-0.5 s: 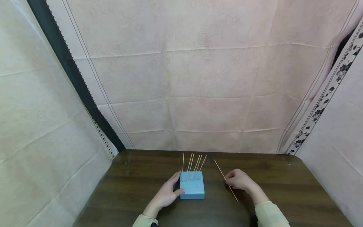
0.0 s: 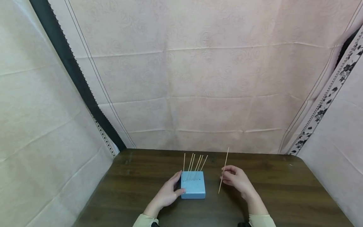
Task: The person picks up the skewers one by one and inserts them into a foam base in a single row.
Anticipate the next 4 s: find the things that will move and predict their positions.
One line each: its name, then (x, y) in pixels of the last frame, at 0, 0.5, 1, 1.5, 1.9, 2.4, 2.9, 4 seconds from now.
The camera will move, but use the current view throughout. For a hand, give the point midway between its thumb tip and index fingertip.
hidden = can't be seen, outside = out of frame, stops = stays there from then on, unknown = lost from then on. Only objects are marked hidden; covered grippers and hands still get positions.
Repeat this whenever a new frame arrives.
thin wooden skewer: (223, 170) (218, 164) (215, 162) (213, 162) (211, 163) (210, 164) (207, 166) (206, 167)
right hand: (221, 172) (212, 167) (208, 166) (207, 167) (206, 167) (205, 169) (203, 171) (201, 174)

